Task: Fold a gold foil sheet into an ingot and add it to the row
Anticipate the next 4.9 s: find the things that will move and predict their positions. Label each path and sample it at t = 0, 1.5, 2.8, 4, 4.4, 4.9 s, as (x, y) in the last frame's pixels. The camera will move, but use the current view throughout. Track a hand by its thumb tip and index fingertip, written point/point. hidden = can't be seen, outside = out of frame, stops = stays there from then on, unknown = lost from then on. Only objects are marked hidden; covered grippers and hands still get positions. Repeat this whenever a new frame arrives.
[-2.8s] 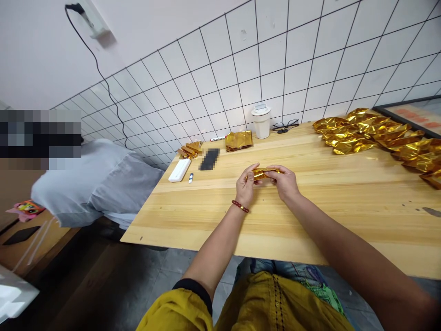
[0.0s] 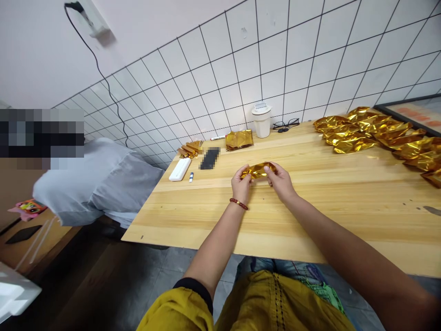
left hand: (252, 173)/(247, 164) (258, 174)/(254, 169) (250, 165)/(250, 171) (259, 173)/(249, 162) (253, 174)/(249, 166) (251, 167)/(253, 163)
right hand: (264, 167)/(264, 163) (263, 173)/(261, 167) (265, 165)/(272, 182) (268, 171)/(264, 163) (267, 171)/(264, 163) (272, 162)/(267, 169)

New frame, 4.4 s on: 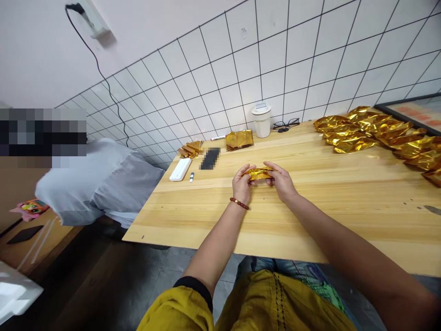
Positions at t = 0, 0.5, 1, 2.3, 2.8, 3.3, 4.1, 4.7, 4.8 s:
left hand: (253, 174)/(250, 166) (251, 166)/(253, 163) (260, 171)/(257, 166) (256, 173)/(258, 169) (253, 170)/(252, 165) (255, 168)/(257, 165) (257, 171)/(249, 162) (249, 169)/(242, 164) (254, 170)/(250, 167)
right hand: (267, 171)/(264, 163) (272, 162)/(267, 169) (275, 160)/(266, 164) (275, 169)/(272, 160) (268, 165)/(268, 163) (274, 161)/(267, 165) (265, 168)/(263, 165) (263, 169)/(260, 168) (267, 166)/(264, 166)

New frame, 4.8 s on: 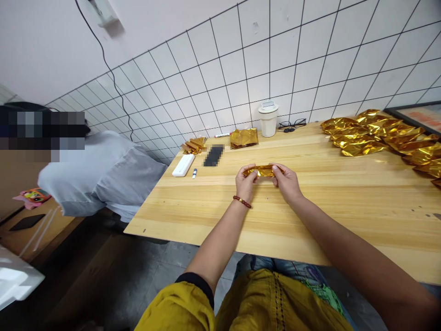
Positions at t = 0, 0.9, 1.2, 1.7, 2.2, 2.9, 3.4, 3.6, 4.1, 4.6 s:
gold foil sheet: (263, 170) (270, 172) (269, 172) (255, 172) (273, 173) (264, 170) (266, 169) (266, 170) (268, 172) (263, 172)
left hand: (259, 169)/(255, 166) (267, 170)/(266, 169) (266, 170)/(265, 170) (254, 166)/(249, 166) (267, 175)/(269, 172) (256, 168)/(253, 164) (257, 166)/(256, 160) (260, 168)/(258, 162) (261, 167)/(264, 165) (252, 163)/(257, 163)
right hand: (273, 165)/(269, 165) (276, 164)/(273, 163) (277, 164)/(273, 164) (263, 176)/(264, 176) (264, 175)/(269, 165) (274, 166)/(272, 167) (277, 163)/(272, 167) (274, 165)/(270, 167) (277, 164)/(272, 167) (273, 166)/(268, 171)

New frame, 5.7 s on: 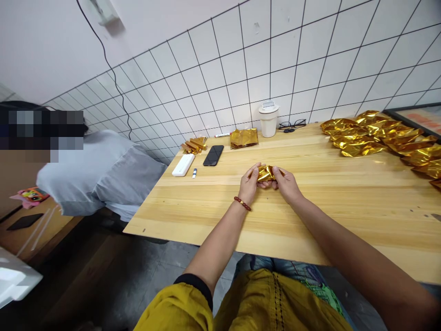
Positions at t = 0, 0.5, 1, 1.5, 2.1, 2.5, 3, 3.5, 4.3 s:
gold foil sheet: (265, 173) (265, 173) (259, 173) (257, 171) (259, 172) (268, 163) (271, 171) (266, 172) (265, 172)
left hand: (260, 167)/(262, 162) (256, 164)/(260, 162) (250, 163)/(253, 163) (255, 166)/(253, 164) (256, 165)/(254, 161) (269, 173)/(264, 165) (265, 174)/(262, 170) (260, 167)/(258, 166) (256, 166)/(257, 162)
right hand: (272, 167)/(267, 175) (272, 167)/(266, 174) (269, 168)/(263, 174) (262, 174)/(260, 170) (262, 175)/(260, 173) (265, 172)/(262, 177) (268, 170)/(271, 163) (273, 166)/(271, 167) (275, 165)/(268, 165)

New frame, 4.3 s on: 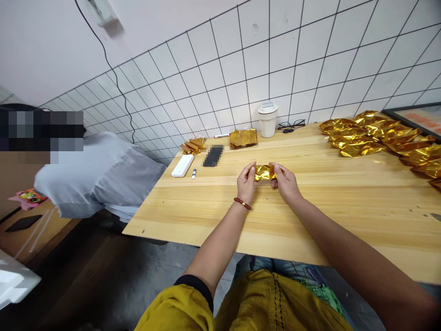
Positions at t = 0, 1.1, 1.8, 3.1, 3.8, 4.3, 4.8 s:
left hand: (256, 167)/(256, 163) (259, 168)/(258, 162) (259, 168)/(256, 160) (268, 174)/(264, 169) (258, 167)/(257, 165) (257, 165)/(261, 164) (251, 164)/(257, 162)
right hand: (275, 165)/(267, 166) (275, 164)/(278, 167) (277, 166)/(276, 163) (268, 168)/(271, 173) stops

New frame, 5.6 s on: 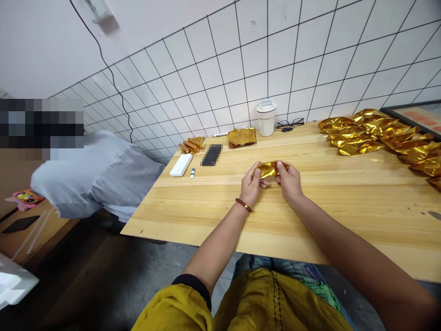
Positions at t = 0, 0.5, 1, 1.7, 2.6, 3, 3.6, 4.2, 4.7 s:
gold foil sheet: (268, 169) (271, 169) (263, 171) (273, 169) (252, 171) (258, 165) (268, 169) (261, 169) (260, 165)
left hand: (261, 168)/(260, 159) (261, 168)/(262, 161) (255, 164)/(253, 158) (265, 171)/(265, 161) (264, 172)/(254, 164) (260, 170)/(262, 171) (265, 172)/(260, 173) (250, 165)/(246, 164) (246, 163)/(245, 163)
right hand: (277, 161)/(275, 164) (274, 167)/(277, 164) (269, 169)/(270, 165) (266, 170)/(276, 160) (259, 177)/(263, 175) (270, 165)/(271, 165) (276, 162)/(273, 166) (274, 163)/(275, 167) (276, 162)/(276, 163)

